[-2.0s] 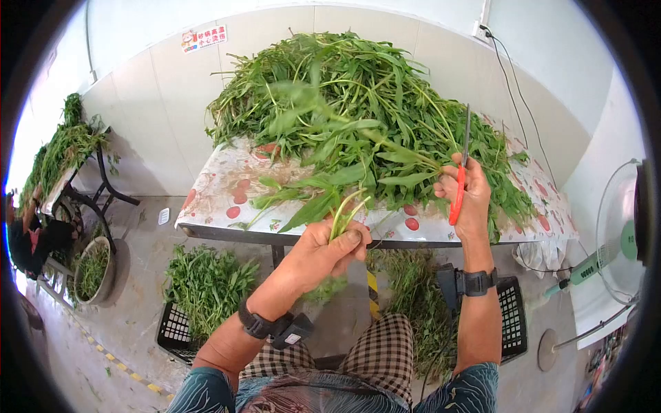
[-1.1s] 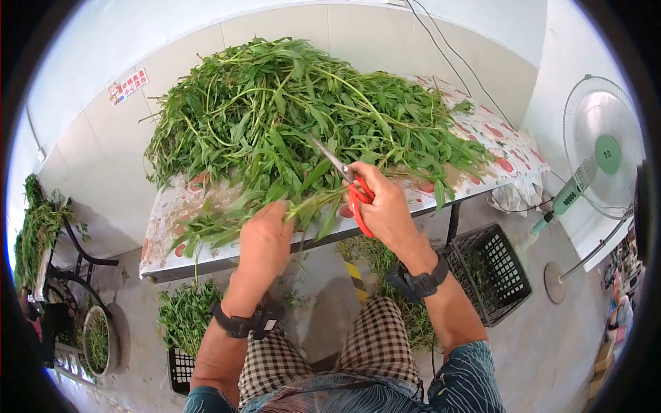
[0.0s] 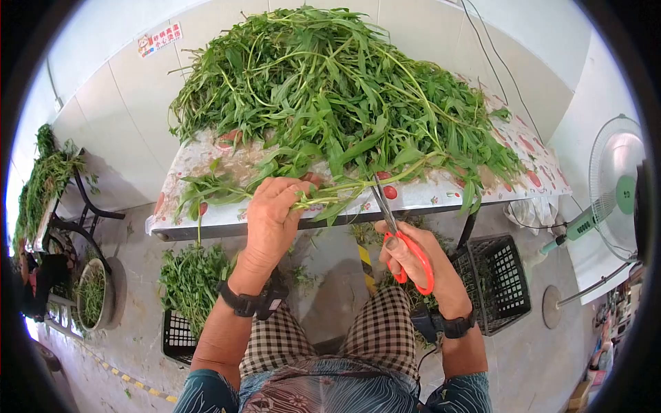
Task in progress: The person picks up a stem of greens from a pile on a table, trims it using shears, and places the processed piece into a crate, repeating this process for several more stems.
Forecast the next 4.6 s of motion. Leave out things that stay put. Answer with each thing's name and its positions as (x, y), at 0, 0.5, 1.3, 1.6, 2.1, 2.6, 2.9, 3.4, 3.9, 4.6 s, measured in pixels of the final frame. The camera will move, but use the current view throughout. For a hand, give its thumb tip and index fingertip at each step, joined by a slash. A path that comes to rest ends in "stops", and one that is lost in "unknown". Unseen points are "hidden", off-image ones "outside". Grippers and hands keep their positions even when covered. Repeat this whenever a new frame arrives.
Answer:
red-handled scissors: (397, 233) (393, 233) (481, 196) (452, 171) (460, 169) (393, 262) (349, 279) (356, 280) (342, 293) (367, 281)
bunch of leafy green stems: (271, 196) (274, 198) (252, 182) (174, 261) (246, 285) (301, 279) (306, 280) (307, 280) (308, 288) (314, 309)
branching leafy green stem: (372, 182) (378, 183) (426, 173) (422, 180) (443, 199) (354, 265) (332, 275) (334, 278) (320, 294) hidden
left hand: (300, 208)/(308, 187) (304, 207)/(310, 189) (239, 180)/(236, 158) (130, 230)/(142, 210) (240, 259)/(249, 254) (298, 255)/(308, 251) (304, 267)/(313, 259) (303, 272)/(312, 273) (304, 281)/(310, 270) (326, 304)/(330, 296)
right hand: (389, 239)/(380, 231) (380, 239)/(375, 232) (459, 195)/(465, 186) (436, 165)/(447, 160) (448, 171)/(461, 155) (360, 284)/(365, 255) (326, 297)/(328, 271) (329, 292)/(338, 269) (322, 306)/(325, 284) (339, 300)/(351, 271)

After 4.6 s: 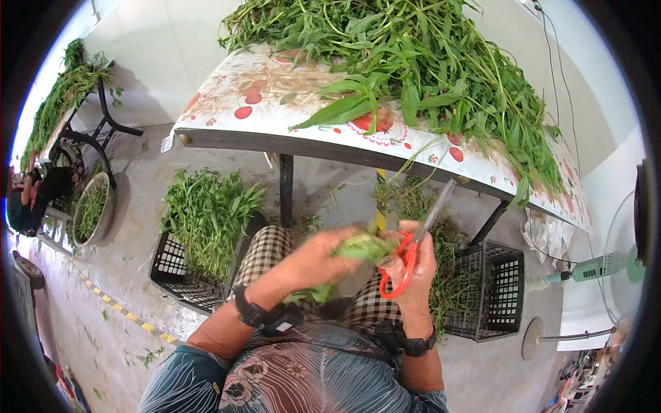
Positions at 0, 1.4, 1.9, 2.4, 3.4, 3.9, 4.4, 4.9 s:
red-handled scissors: (416, 241) (417, 262) (410, 259) (408, 261) (414, 262) (424, 262) (451, 277) (528, 217)
bunch of leafy green stems: (346, 258) (174, 217) (164, 195) (164, 189) hidden hidden hidden hidden
left hand: (363, 256)/(366, 248) (151, 219)/(158, 212) (160, 204)/(159, 201) (156, 207)/(160, 205) (135, 163)/(145, 155) (348, 130)/(362, 122) (410, 144)/(423, 142) (402, 123)/(407, 120)
right hand: (382, 254)/(399, 225) (417, 255)/(411, 254) (411, 251)/(406, 251) (408, 250)/(405, 250) (413, 253)/(409, 252) (423, 259)/(416, 256) (448, 282)/(440, 272) (516, 221)/(519, 207)

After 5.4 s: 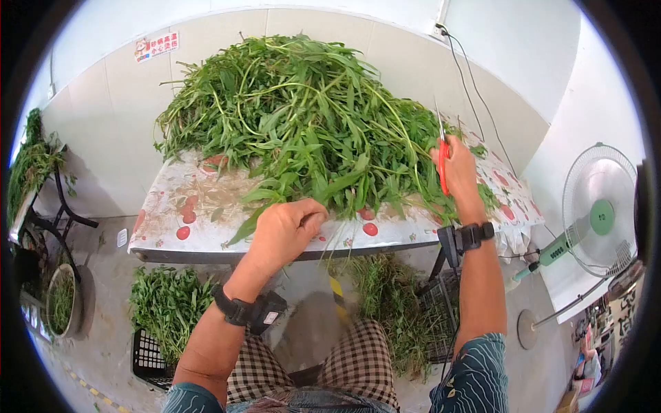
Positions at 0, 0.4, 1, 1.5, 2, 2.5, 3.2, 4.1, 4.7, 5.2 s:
red-handled scissors: (443, 148) (413, 128) (431, 124) (467, 152) (379, 97) (388, 84) (444, 174) (379, 292) (389, 288) (362, 334)
long green stem with sparse leaves: (406, 134) (391, 122) (412, 120) (446, 152) (376, 121) (360, 94) (392, 200) (332, 329) (337, 330) (311, 303)
left hand: (319, 217)/(320, 214) (314, 212)/(317, 210) (316, 214)/(318, 210) (317, 215)/(317, 211) (316, 215)/(316, 211) (315, 214)/(316, 210) (305, 208)/(310, 205) (335, 315)/(336, 308) (335, 322)/(337, 323) (314, 300)/(311, 302)
right hand: (434, 150)/(443, 142) (414, 134)/(416, 124) (431, 131)/(432, 119) (464, 160)/(466, 143) (371, 104)/(382, 93) (381, 96)/(384, 77) (426, 192)/(435, 157) (349, 309)/(367, 277) (363, 294)/(377, 272) (351, 358)/(352, 317)

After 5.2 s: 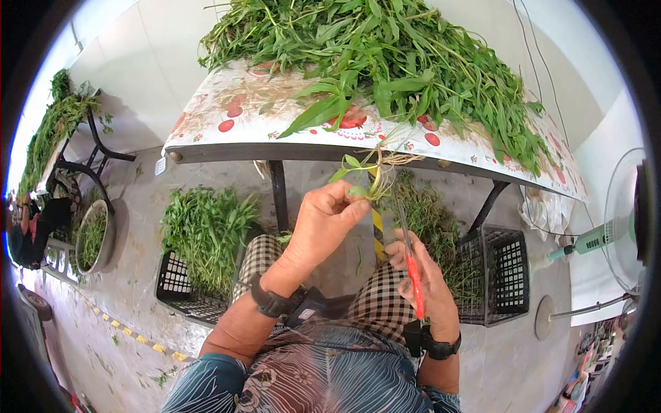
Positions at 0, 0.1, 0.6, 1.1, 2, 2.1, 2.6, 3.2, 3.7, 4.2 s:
red-handled scissors: (410, 256) (405, 261) (397, 257) (408, 253) (452, 256) (446, 258) (406, 261) (532, 135) (468, 141) (401, 186)
long green stem with sparse leaves: (367, 196) (372, 199) (378, 210) (357, 213) (278, 200) (272, 202) (302, 213) (377, 159) (293, 132) (309, 151)
left hand: (366, 204)/(362, 206) (371, 208)/(364, 211) (377, 217)/(371, 219) (379, 221)/(376, 220) (181, 129)/(184, 130) (178, 131)/(177, 132) (193, 131)/(196, 120) (221, 202)/(219, 200) (173, 192)/(175, 189) (179, 201)/(179, 198)
right hand: (394, 282)/(401, 235) (394, 267)/(397, 234) (386, 262)/(389, 235) (390, 261)/(400, 238) (461, 272)/(435, 244) (446, 278)/(431, 241) (393, 266)/(402, 235) (493, 129)/(523, 85) (457, 146)/(448, 130) (394, 206)/(392, 197)

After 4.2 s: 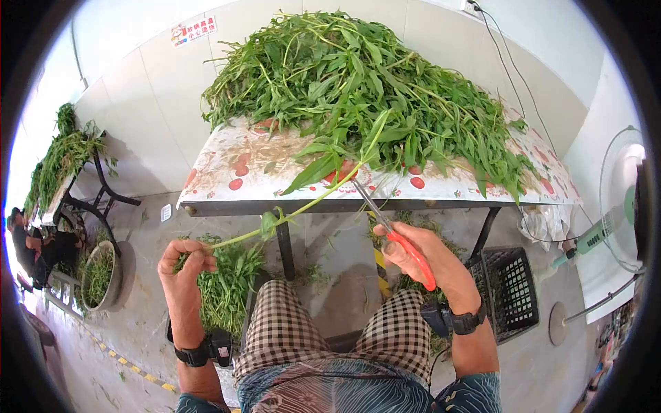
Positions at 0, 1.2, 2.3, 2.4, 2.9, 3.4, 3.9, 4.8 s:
red-handled scissors: (390, 229) (383, 230) (388, 226) (387, 225) (387, 229) (389, 229) (394, 248) (411, 278)
long green stem with sparse leaves: (310, 205) (309, 219) (324, 231) (324, 232) (329, 223) (332, 222) (238, 218) (350, 107)
left hand: (199, 251)/(200, 248) (206, 253)/(207, 249) (233, 266)/(236, 261) (238, 269)/(240, 263) (247, 270)/(248, 264) (246, 274)/(248, 269) (236, 256)/(241, 250) (324, 150)/(332, 160)
right hand: (385, 248)/(384, 239) (372, 247)/(377, 234) (379, 236)/(375, 235) (379, 238)/(376, 234) (384, 244)/(373, 226) (380, 235)/(375, 232) (393, 246)/(383, 255) (412, 284)/(399, 282)

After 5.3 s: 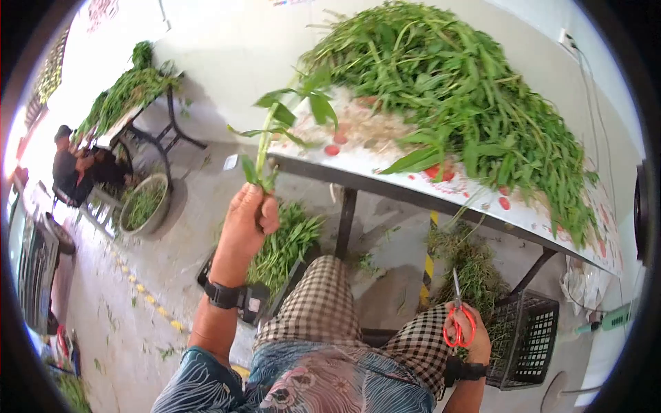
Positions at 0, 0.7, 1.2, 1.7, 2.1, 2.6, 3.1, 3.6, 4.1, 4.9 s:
red-handled scissors: (458, 310) (452, 309) (450, 308) (453, 309) (456, 310) (462, 319) (574, 200) (482, 32) (452, 35) (530, 58)
long green stem with sparse leaves: (268, 134) (246, 232) (254, 244) hidden hidden hidden hidden hidden hidden hidden
forked leafy green stem: hidden hidden hidden hidden hidden hidden hidden (436, 26) (423, 27) (483, 37)
left hand: (255, 184)/(268, 191) (243, 246)/(249, 249) (259, 254)/(259, 256) (271, 226)/(278, 234) (384, 188)/(389, 186) (416, 138)/(418, 135) (425, 148)/(425, 149) (423, 150)/(425, 148) (424, 146)/(425, 145) (425, 145)/(425, 146)
right hand: (459, 310)/(450, 308) (455, 302)/(444, 306) (451, 301)/(442, 305) (454, 303)/(444, 305) (459, 305)/(446, 306) (465, 324)/(453, 317) (562, 205)/(562, 190) (463, 43)/(488, 34) (440, 36)/(456, 32) (526, 70)/(524, 56)

